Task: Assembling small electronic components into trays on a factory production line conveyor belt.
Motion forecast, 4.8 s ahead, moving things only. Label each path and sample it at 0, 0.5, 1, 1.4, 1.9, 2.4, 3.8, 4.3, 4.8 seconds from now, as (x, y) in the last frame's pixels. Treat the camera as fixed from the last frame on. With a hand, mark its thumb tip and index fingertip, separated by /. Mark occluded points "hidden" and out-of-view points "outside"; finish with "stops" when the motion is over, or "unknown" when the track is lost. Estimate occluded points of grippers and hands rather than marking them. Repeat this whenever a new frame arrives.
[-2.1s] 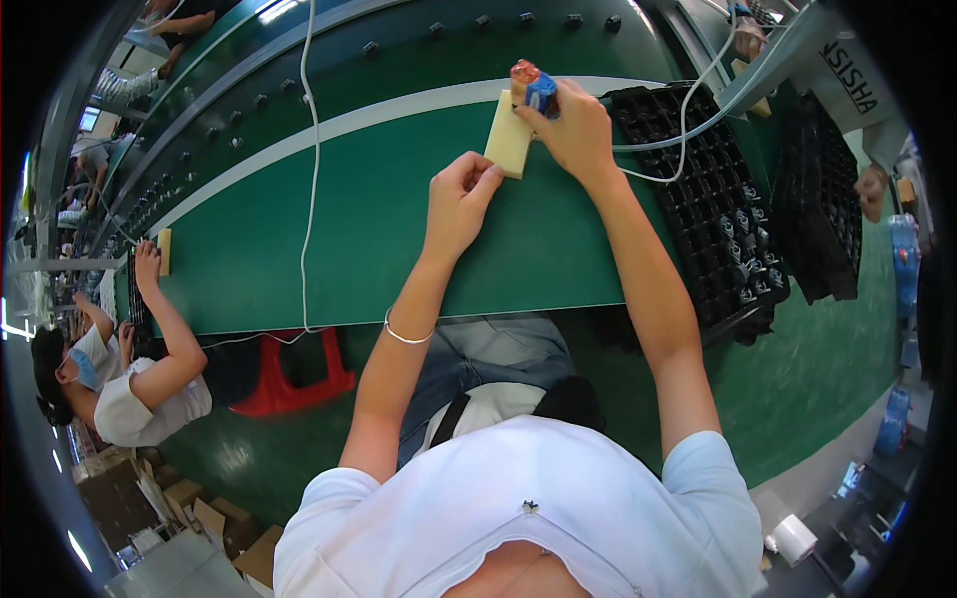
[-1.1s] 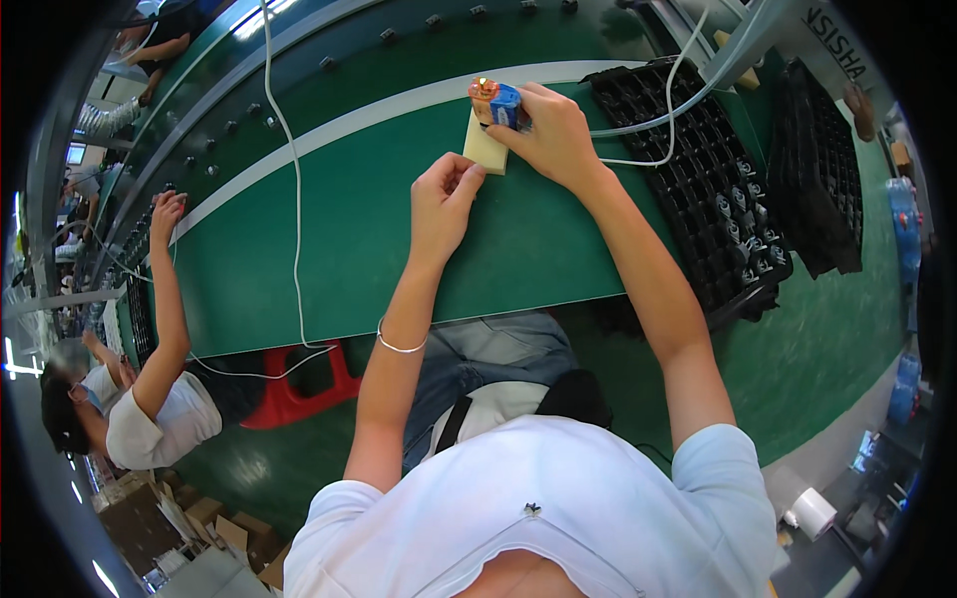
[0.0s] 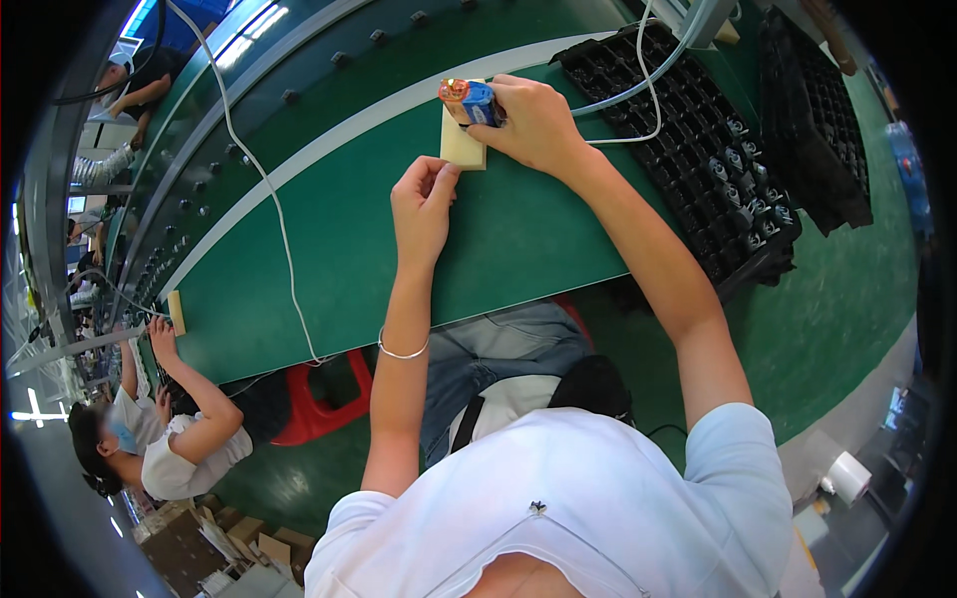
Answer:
blue and orange handheld tester: (471, 102) (472, 97) (471, 97) (475, 99) (471, 88) (427, 32) (511, 160) (522, 151) (522, 151)
right hand: (475, 127)/(485, 106) (477, 122)/(491, 107) (476, 122)/(490, 107) (479, 124)/(492, 105) (464, 111)/(486, 95) (423, 53)/(434, 30) (502, 190)/(513, 145) unknown

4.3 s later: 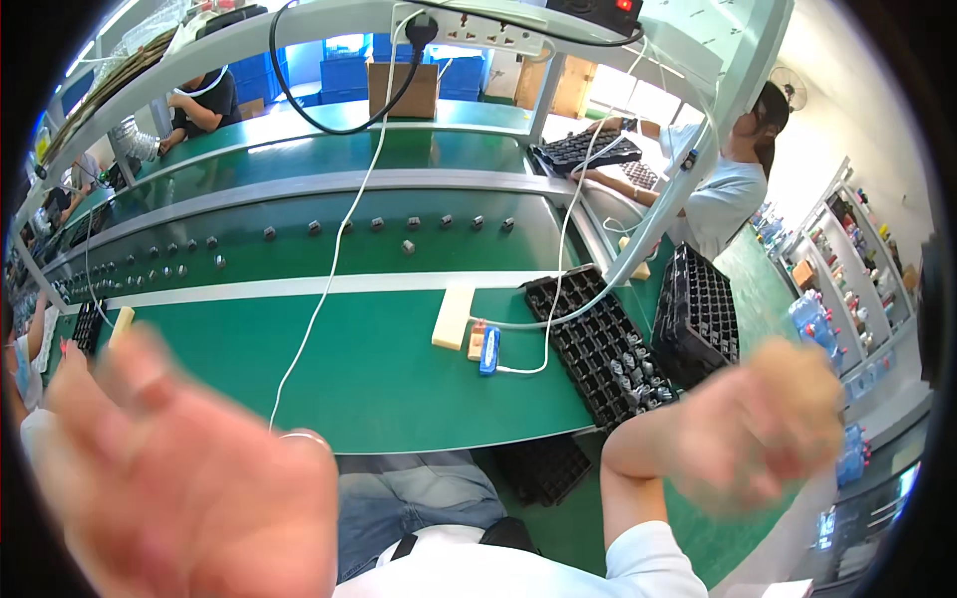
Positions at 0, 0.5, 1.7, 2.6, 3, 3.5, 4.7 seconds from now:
black tray full of components: hidden hidden (720, 320) (681, 394) (434, 376) (307, 349) (314, 347)
right hand: (761, 475)/(780, 418) (835, 297)/(829, 281) (772, 322)/(769, 337) (790, 412)/(781, 408) (552, 381)/(561, 348) (396, 345)/(416, 300) (488, 364)/(486, 328)

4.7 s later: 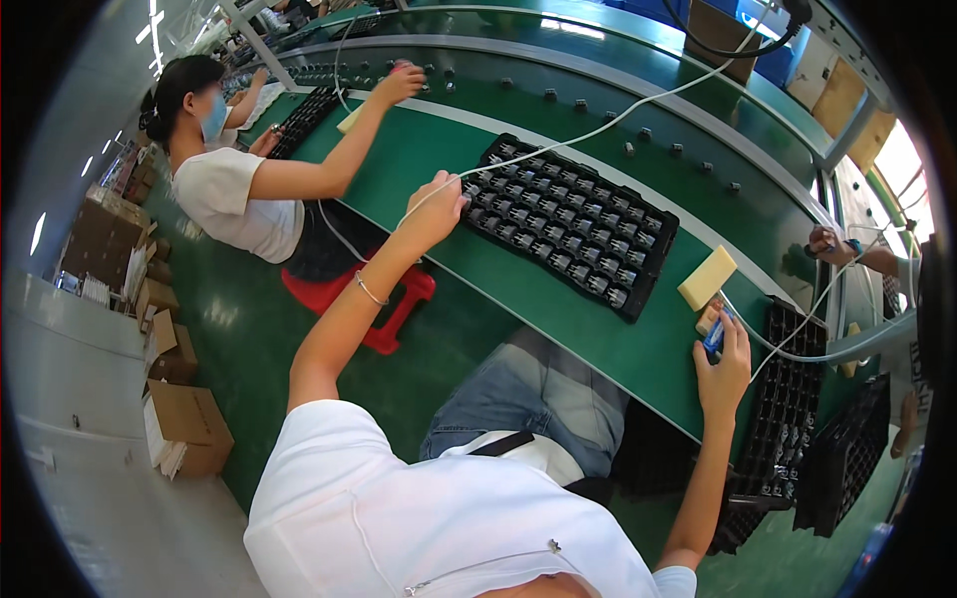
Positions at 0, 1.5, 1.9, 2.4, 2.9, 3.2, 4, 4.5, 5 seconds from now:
blue and orange handheld tester: (713, 330) (736, 272) (731, 279) (731, 280) (746, 290) (743, 283) (726, 270) stops
small gray plug component: hidden (717, 261) (714, 264) (716, 269) (728, 281) (724, 274) hidden hidden hidden
left hand: (463, 199)/(452, 196) (717, 262)/(716, 265) (714, 273)/(712, 268) (708, 277)/(716, 261) (600, 369)/(591, 353) (419, 371)/(413, 374) (524, 303)/(519, 302) (478, 200)/(464, 192) (465, 188)/(451, 179)
right hand: (706, 345)/(727, 312) (732, 257)/(741, 256) (735, 260)/(739, 259) (736, 270)/(737, 261) (748, 276)/(743, 256) (738, 271)/(753, 252) (709, 270)/(728, 267) stops

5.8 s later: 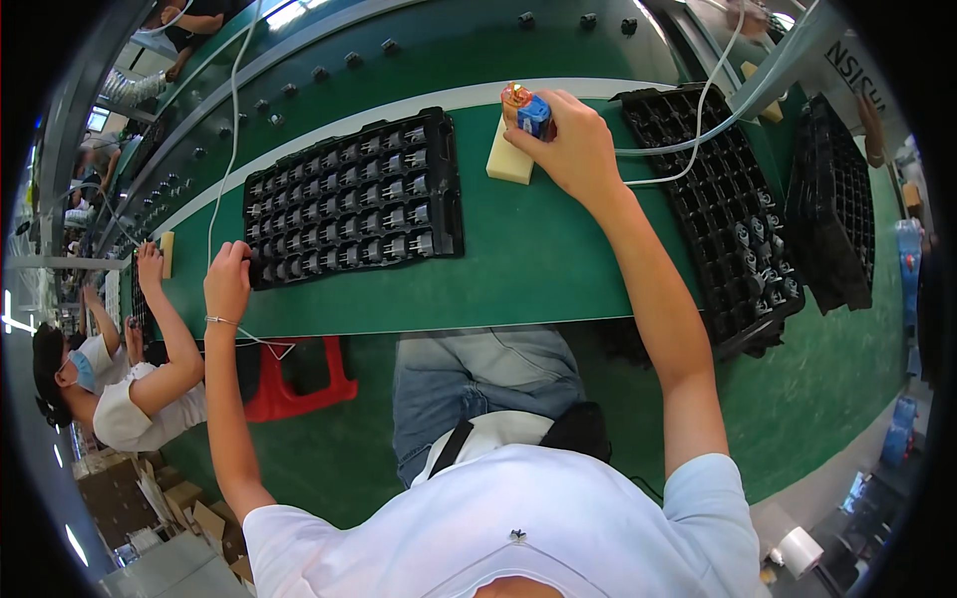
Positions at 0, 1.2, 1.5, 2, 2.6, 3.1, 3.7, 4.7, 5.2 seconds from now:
blue and orange handheld tester: (528, 112) (527, 112) (532, 115) (525, 31) (516, 110) (503, 138) (557, 108) (537, 106) (528, 119)
small gray plug component: hidden (242, 236) (277, 189) (307, 193) (407, 151) (446, 151) hidden hidden hidden
left hand: (244, 259)/(242, 255) (237, 241)/(234, 242) (268, 195)/(276, 185) (317, 173)/(355, 172) (447, 151)/(442, 147) (477, 163)/(459, 153) (246, 225)/(241, 212) (246, 232)/(242, 232) (250, 217)/(248, 221)
right hand: (511, 133)/(529, 108) (512, 133)/(530, 109) (514, 134)/(530, 107) (508, 41)/(524, 35) (494, 107)/(493, 99) (489, 137)/(486, 129) (536, 108)/(551, 83) (524, 126)/(540, 96) (514, 135)/(529, 104)

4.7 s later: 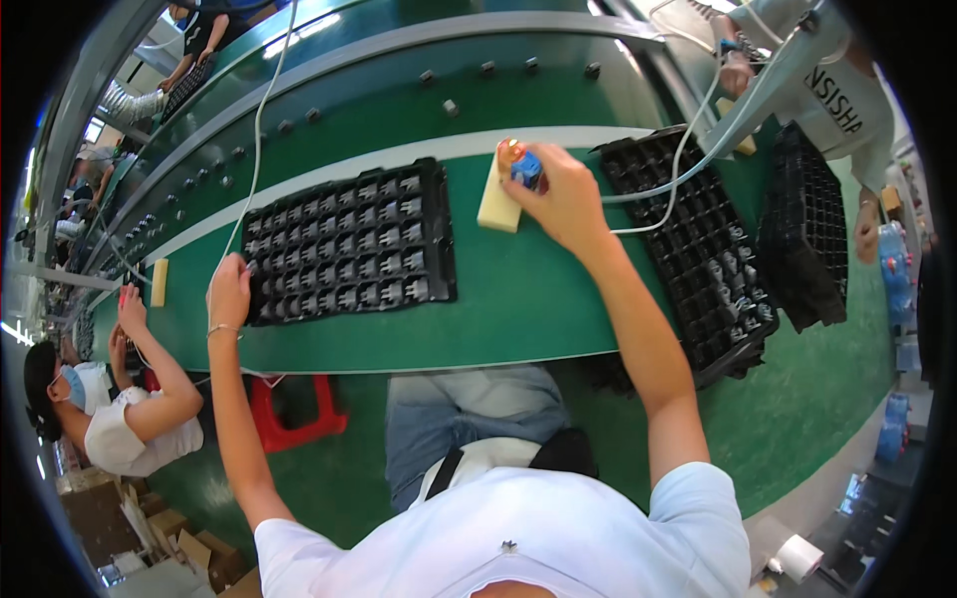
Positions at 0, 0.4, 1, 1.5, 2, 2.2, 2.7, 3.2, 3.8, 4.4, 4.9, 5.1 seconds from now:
blue and orange handheld tester: (522, 164) (513, 176) (506, 84) (476, 147) (491, 186) (484, 194) (534, 157) (521, 172) (527, 169) (498, 91) (505, 99) (505, 105)
small gray plug component: hidden (260, 254) (346, 270) (409, 228) (454, 202) (449, 208) hidden hidden hidden hidden hidden (360, 107)
small gray plug component: hidden hidden hidden hidden hidden hidden hidden hidden (275, 227) (314, 324) hidden hidden
left hand: (243, 272)/(239, 271) (249, 259)/(247, 262) (324, 251)/(357, 248) (403, 225)/(404, 219) (456, 204)/(442, 203) (457, 217)/(437, 203) (241, 258)/(239, 246) (243, 254)/(239, 257) (260, 227)/(266, 231) (281, 278)/(326, 306) unknown
right hand: (510, 184)/(525, 154) (501, 192)/(515, 162) (493, 95)/(511, 89) (459, 153)/(457, 146) (475, 190)/(467, 177) (470, 197)/(460, 186) (513, 166)/(531, 135) (503, 190)/(521, 162) (509, 182)/(525, 157) (486, 101)/(502, 91) (483, 105)/(492, 90) (480, 111)/(487, 94)

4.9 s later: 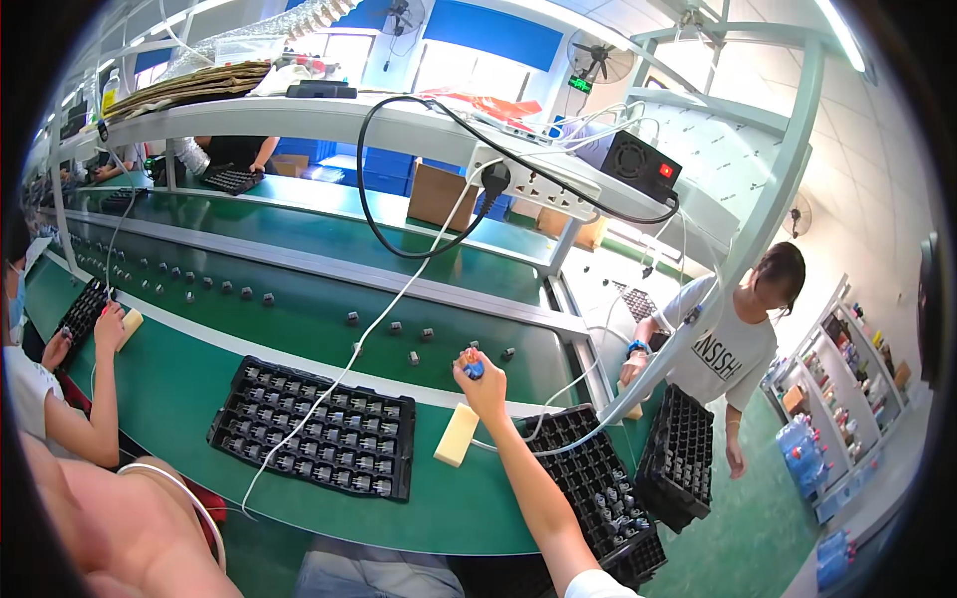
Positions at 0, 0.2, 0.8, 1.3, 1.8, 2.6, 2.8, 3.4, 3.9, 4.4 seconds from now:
blue and orange handheld tester: (473, 366) (475, 372) (486, 399) (502, 406) (484, 416) (467, 421) (468, 419) (467, 424) (476, 420) (492, 414)
small gray plug component: hidden hidden hidden (390, 422) (448, 416) (441, 425) (444, 423) (446, 429) (452, 423) (468, 420)
left hand: (170, 595)/(80, 465) (160, 570)/(77, 444) (253, 568)/(97, 434) (413, 430)/(396, 400) (453, 417)/(442, 404) (445, 435)/(438, 423) (448, 435)/(442, 421) (448, 435)/(435, 428) (457, 426)/(449, 422) (340, 410)/(331, 396)
right hand: (457, 366)/(465, 356) (457, 371)/(465, 360) (467, 392)/(475, 382) (482, 402)/(494, 383) (477, 407)/(477, 394) (467, 412)/(459, 410) (468, 411)/(459, 411) (467, 416)/(455, 415) (472, 418)/(463, 411) (481, 415)/(486, 403)

